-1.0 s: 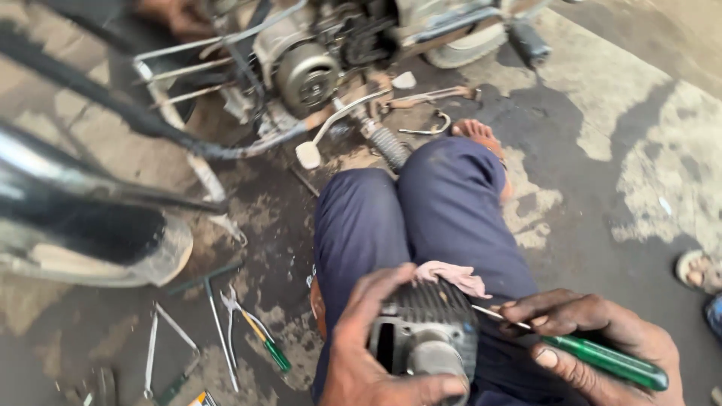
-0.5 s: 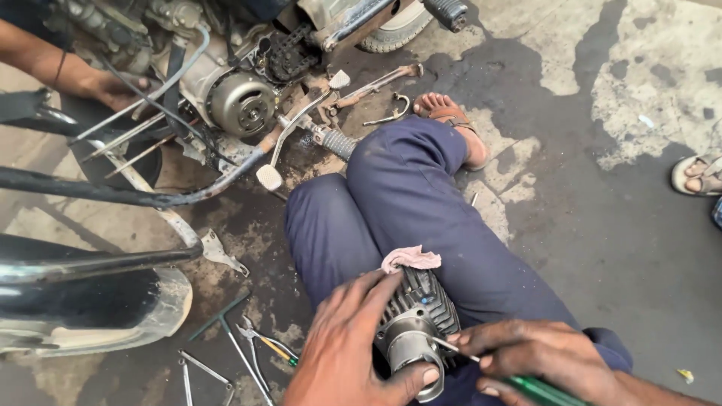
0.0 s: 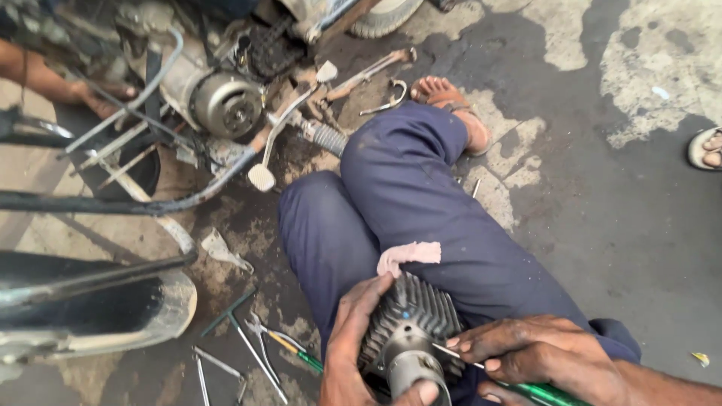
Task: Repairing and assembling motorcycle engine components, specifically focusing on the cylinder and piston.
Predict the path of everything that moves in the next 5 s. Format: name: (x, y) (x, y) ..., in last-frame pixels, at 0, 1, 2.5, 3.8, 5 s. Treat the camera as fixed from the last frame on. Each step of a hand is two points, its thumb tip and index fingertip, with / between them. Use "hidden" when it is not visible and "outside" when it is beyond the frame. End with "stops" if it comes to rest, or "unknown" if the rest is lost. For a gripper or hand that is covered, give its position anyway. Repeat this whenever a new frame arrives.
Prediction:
finned engine cylinder with piston: (411, 343) (406, 333) (411, 329) (384, 343) (382, 347)
green-handled screwdriver: (519, 385) (495, 380) (495, 367) (481, 371) (483, 356)
left hand: (431, 379)/(385, 277) (431, 372)/(392, 273) (422, 359)/(360, 283) (410, 391)/(359, 285) (406, 392)/(379, 305)
right hand: (483, 383)/(501, 368) (470, 379)/(481, 367) (471, 370)/(486, 358) (477, 373)/(505, 367) (488, 363)/(499, 363)

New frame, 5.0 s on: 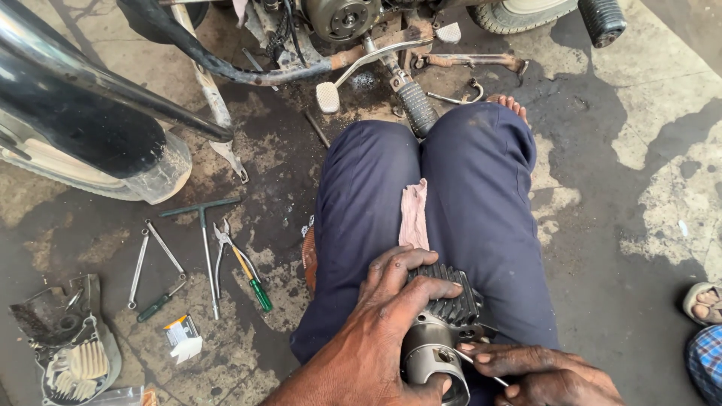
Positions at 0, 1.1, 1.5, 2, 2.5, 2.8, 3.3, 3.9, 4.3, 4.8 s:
finned engine cylinder with piston: (437, 330) (429, 329) (407, 321) (398, 321) (398, 317) (395, 317) (393, 316) (390, 315) (398, 322) (411, 326)
green-handled screwdriver: (502, 381) (495, 377) (469, 365) (457, 351) (444, 345) (435, 343) (422, 345) (492, 346) (502, 369) hidden
left hand: (445, 384)/(451, 290) (440, 381)/(447, 290) (431, 390)/(394, 242) (421, 392)/(395, 253) (424, 385)/(394, 254) (420, 384)/(393, 255) (416, 384)/(391, 256) (411, 374)/(393, 263) (415, 373)/(406, 270) (430, 377)/(420, 270)
right hand: (505, 390)/(517, 395) (502, 389)/(525, 385) (480, 382)/(487, 373) (484, 378)/(477, 367) (483, 376)/(465, 363) (479, 378)/(464, 371) (460, 378)/(444, 373) (479, 353)/(476, 340) (497, 380)/(496, 357) (491, 369)/(487, 358)

